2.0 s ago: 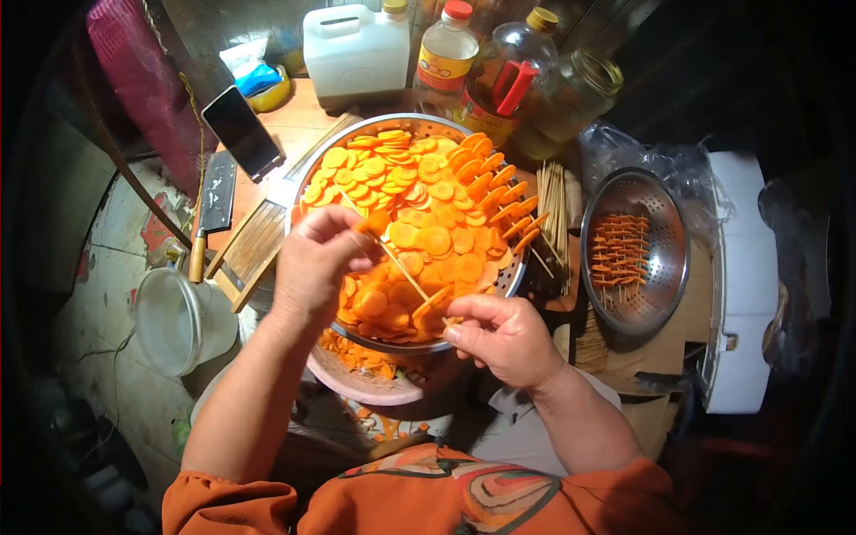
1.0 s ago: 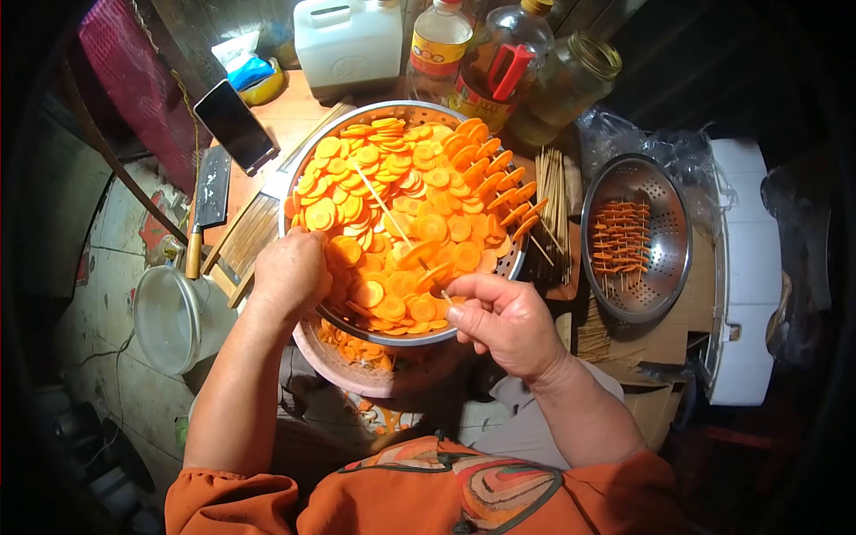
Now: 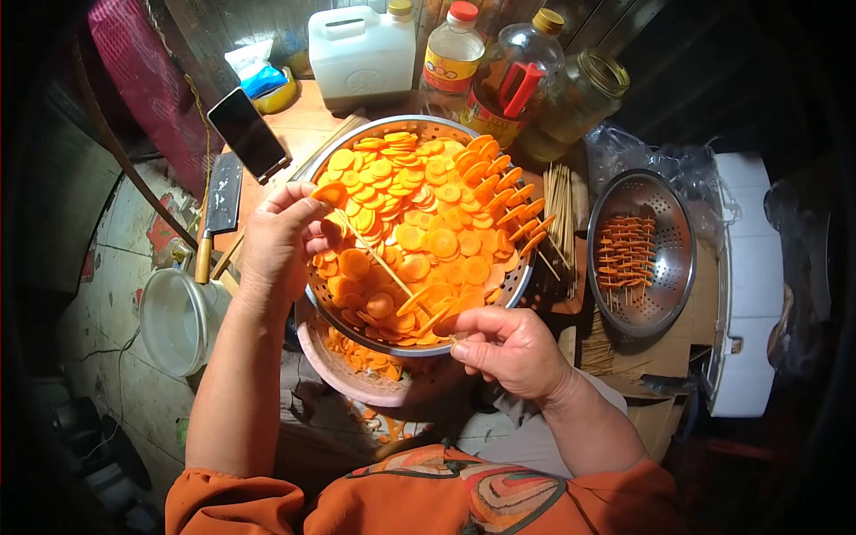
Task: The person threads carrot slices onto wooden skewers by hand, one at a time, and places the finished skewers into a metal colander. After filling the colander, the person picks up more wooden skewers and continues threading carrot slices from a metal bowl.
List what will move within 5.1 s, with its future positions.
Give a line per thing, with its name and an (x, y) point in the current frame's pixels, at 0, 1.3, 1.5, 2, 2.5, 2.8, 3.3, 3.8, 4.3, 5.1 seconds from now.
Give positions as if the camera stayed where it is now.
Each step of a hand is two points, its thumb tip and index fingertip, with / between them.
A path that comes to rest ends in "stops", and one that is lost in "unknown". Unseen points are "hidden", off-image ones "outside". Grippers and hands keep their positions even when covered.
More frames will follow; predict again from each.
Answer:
wooden skewer with carrot slices: (395, 277) hidden hidden (407, 268) (396, 277) (401, 275) (417, 255) (492, 207) (492, 216) (451, 229)
round carrot slice: (413, 298) hidden hidden (426, 290) (419, 301) (422, 297) (435, 278) (504, 231) (503, 240) (465, 251)
round carrot slice: (329, 195) hidden hidden (411, 274) (402, 285) (406, 280) (422, 256) (496, 211) (495, 219) (454, 231)
round carrot slice: hidden hidden hidden (358, 237) (327, 196) (342, 201) (409, 237) (486, 189) (486, 197) (442, 211)
left hand: (320, 199)/(319, 194) (359, 271)/(355, 254) (372, 277)/(365, 262) (354, 242)/(347, 226) (324, 206)/(321, 197) (336, 211)/(333, 202) (398, 251)/(397, 234) (409, 224)/(409, 205) (409, 237)/(400, 222) (378, 253)/(367, 230)

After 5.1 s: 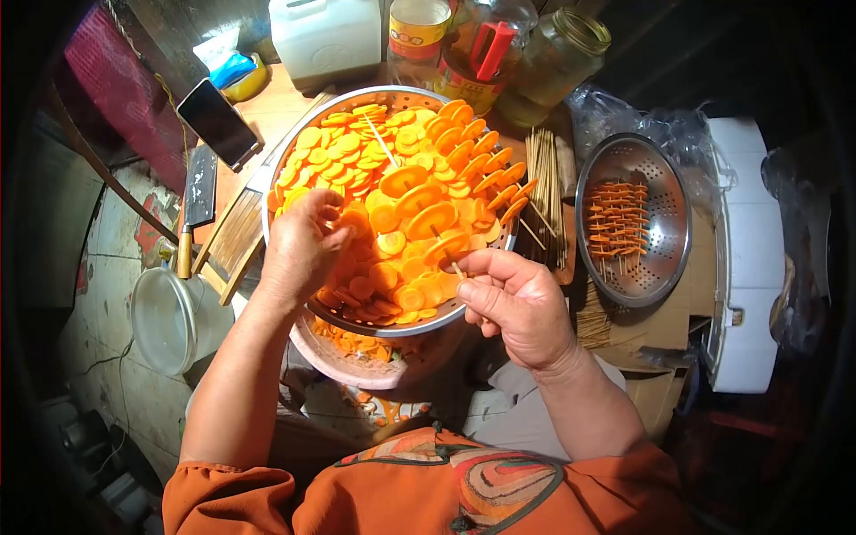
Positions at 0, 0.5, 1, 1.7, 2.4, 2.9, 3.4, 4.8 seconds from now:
wooden skewer with carrot slices: (415, 198) (424, 196) (429, 195) (432, 192) (434, 192) (433, 193) (423, 201) (386, 227)
round carrot slice: (432, 221) (439, 219) (443, 217) (447, 215) (449, 215) (449, 215) (439, 225) (409, 256)
round carrot slice: (419, 199) (425, 198) (429, 195) (432, 193) (435, 194) (434, 194) (425, 202) (392, 234)
round carrot slice: (404, 179) (412, 178) (416, 174) (418, 172) (422, 172) (421, 172) (409, 182) (375, 215)
left hand: (347, 230)/(335, 208) (435, 314)/(446, 291) (344, 219)/(355, 196) (356, 231)/(366, 212) (393, 253)/(381, 242) (350, 211)/(348, 202) (355, 250)/(354, 239) (346, 199)/(342, 191)
right hand: (463, 283)/(454, 271) (472, 282)/(459, 270) (477, 280)/(464, 269) (479, 277)/(467, 265) (482, 279)/(469, 265) (482, 278)/(471, 266) (472, 289)/(463, 276) (450, 312)/(444, 305)

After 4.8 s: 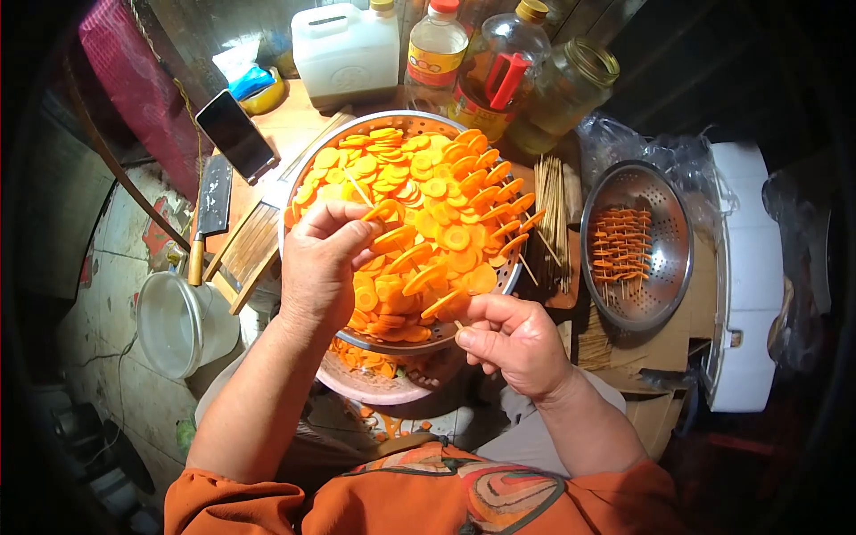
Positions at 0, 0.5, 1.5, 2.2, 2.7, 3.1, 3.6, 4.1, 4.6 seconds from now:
wooden skewer with carrot slices: (404, 251) (419, 236) (438, 228) (423, 239) (381, 265) (380, 266) (394, 258) (408, 237) (404, 244)
round carrot slice: (424, 280) (437, 262) (454, 254) (439, 265) (408, 298) (407, 299) (416, 288) (429, 267) (424, 272)
round carrot slice: (409, 258) (423, 240) (441, 231) (426, 243) (391, 280) (389, 279) (400, 269) (416, 248) (410, 253)
round carrot slice: (393, 239) (406, 221) (426, 210) (411, 224) (372, 262) (371, 262) (385, 246) (400, 227) (394, 234)
round carrot slice: (377, 213) (397, 202) (418, 191) (402, 204) (358, 245) (358, 244) (374, 227) (391, 208) (385, 214)
round carrot slice: hidden hidden hidden (362, 256) (311, 186) (313, 182) (361, 206) (381, 190) (373, 198)
left hand: (367, 222)/(363, 215) (353, 213)/(357, 196) (322, 241)/(313, 229) (343, 255)/(332, 244) (307, 193)/(304, 184) (306, 194)/(303, 185) (341, 215)/(338, 207) (334, 213)/(337, 203) (348, 260)/(337, 255)
right hand: (461, 333)/(455, 326) (471, 325)/(456, 305) (484, 316)/(477, 304) (475, 325)/(465, 308) (450, 350)/(442, 336) (448, 350)/(437, 337) (455, 341)/(450, 334) (461, 329)/(453, 316) (461, 330)/(451, 317)

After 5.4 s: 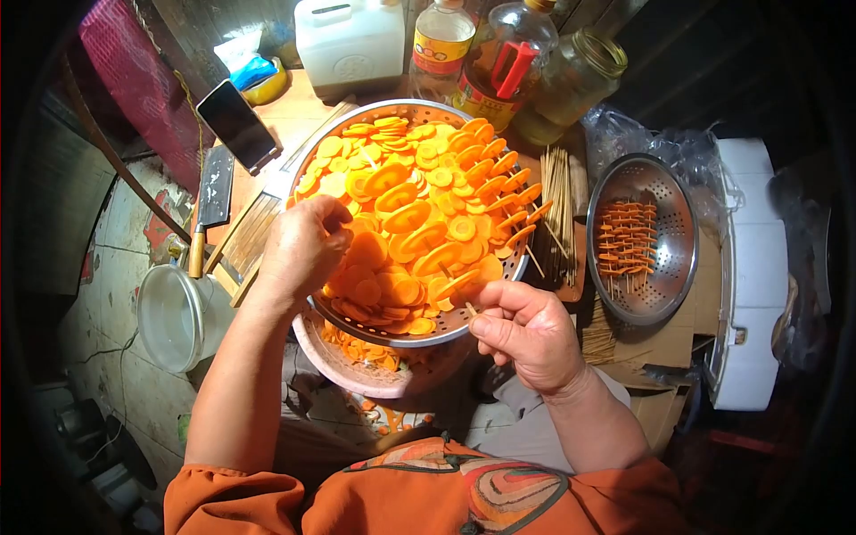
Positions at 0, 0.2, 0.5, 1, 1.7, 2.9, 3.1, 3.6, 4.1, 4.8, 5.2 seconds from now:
wooden skewer with carrot slices: (417, 230) (413, 231) (412, 233) (384, 254) (387, 250) (408, 228) (389, 248) (379, 253) (388, 248) (461, 192) (508, 170)
round carrot slice: (437, 258) (435, 259) (434, 262) (414, 287) (418, 285) (435, 261) (424, 281) (413, 288) (422, 284) hidden hidden
round carrot slice: (423, 237) (418, 240) (418, 244) (396, 266) (402, 263) (419, 244) (407, 261) (395, 268) (405, 263) hidden hidden
round carrot slice: (407, 217) (402, 219) (402, 222) (378, 249) (384, 246) (405, 222) (387, 245) (377, 249) (387, 244) hidden hidden
round carrot slice: (396, 197) (393, 200) (392, 202) (363, 231) (371, 226) (394, 202) (376, 227) (364, 233) (374, 226) hidden hidden
round carrot slice: (385, 179) (381, 183) (380, 185) (349, 215) (357, 208) (383, 185) (362, 211) (350, 215) (363, 207) hidden hidden
round carrot slice: hidden hidden hidden (319, 176) (341, 185) (370, 172) (350, 195) (337, 201) (353, 190) hidden hidden
round carrot slice: hidden hidden hidden hidden hidden hidden (333, 184) (319, 173) (340, 178) hidden hidden
left hand: (345, 234)/(342, 225) (349, 234)/(342, 221) (351, 237)/(348, 235) (309, 181)/(310, 175) (334, 193)/(333, 188) (353, 228)/(356, 213) (327, 189)/(323, 184) (309, 177)/(306, 172) (322, 176)/(322, 181) (315, 185)/(321, 167) (337, 199)/(338, 177)
right hand: (474, 322)/(469, 308) (473, 320)/(463, 306) (474, 323)/(463, 309) (459, 340)/(450, 328) (458, 336)/(452, 328) (472, 324)/(462, 308) (464, 337)/(456, 324) (455, 340)/(447, 329) (460, 338)/(452, 327) (510, 289)/(502, 274) (556, 241)/(551, 226)

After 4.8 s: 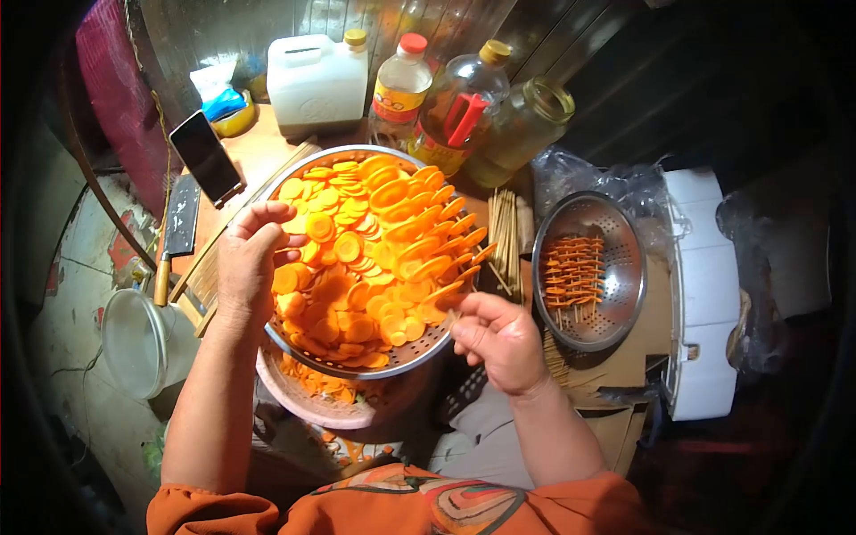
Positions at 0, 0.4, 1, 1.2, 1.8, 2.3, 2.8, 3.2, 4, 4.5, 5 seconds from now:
wooden skewer with carrot slices: (411, 238) (455, 216) stops
bunch of three wooden skewers: hidden hidden hidden hidden hidden hidden hidden (513, 243) (391, 282) (444, 246) (456, 253)
round carrot slice: hidden hidden hidden hidden hidden (356, 275) (360, 279) (347, 275) (397, 274) (378, 283) (357, 258)
left hand: (279, 228)/(285, 211) (299, 241)/(301, 221) (312, 257)/(315, 241) (328, 284)/(329, 272) (347, 298)/(340, 288) (348, 281)/(346, 276) (358, 276)/(350, 274) (347, 274)/(339, 272) (386, 269)/(389, 264) (374, 278)/(368, 273) (385, 338)/(387, 318)
right hand: (454, 325)/(447, 312) (498, 280)/(494, 267) (495, 282)/(499, 273) (496, 289)/(499, 278) (495, 296)/(495, 284) (526, 279)/(525, 273) (508, 282)/(512, 274) (515, 273)/(517, 280) (421, 345)/(412, 347) (467, 308)/(454, 282) (478, 319)/(463, 301)

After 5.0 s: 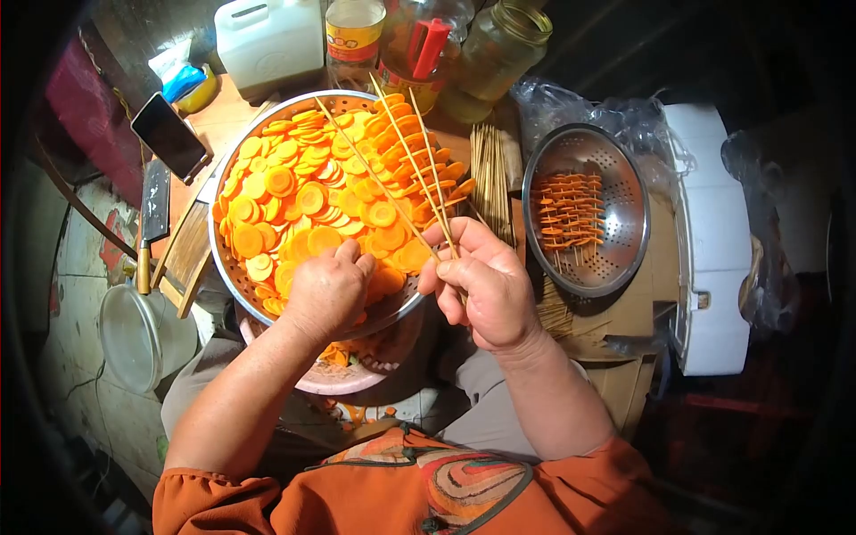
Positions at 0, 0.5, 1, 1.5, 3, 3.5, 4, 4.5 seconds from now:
bunch of three wooden skewers: (415, 187) (386, 203) (374, 201) (380, 203) (355, 224) (355, 214) (379, 195) (430, 164)
round carrot slice: (310, 207) (283, 181) (256, 175) (341, 219) (378, 274) (383, 270) (393, 251) (431, 227)
round carrot slice: hidden hidden hidden hidden (230, 164) (250, 164) (370, 235) (414, 206)
left hand: (359, 293)/(358, 271) (278, 189)/(273, 180) (247, 185)/(244, 179) (335, 229)/(329, 221) (225, 175)/(226, 172) (243, 178)/(241, 172) (368, 255)/(358, 233) (417, 272)/(408, 243)
right hand: (447, 263)/(429, 243) (412, 278)/(409, 271) (407, 282)/(403, 272) (405, 276)/(400, 268) (394, 290)/(384, 284) (396, 288)/(387, 285) (412, 270)/(401, 264) (452, 248)/(440, 244)

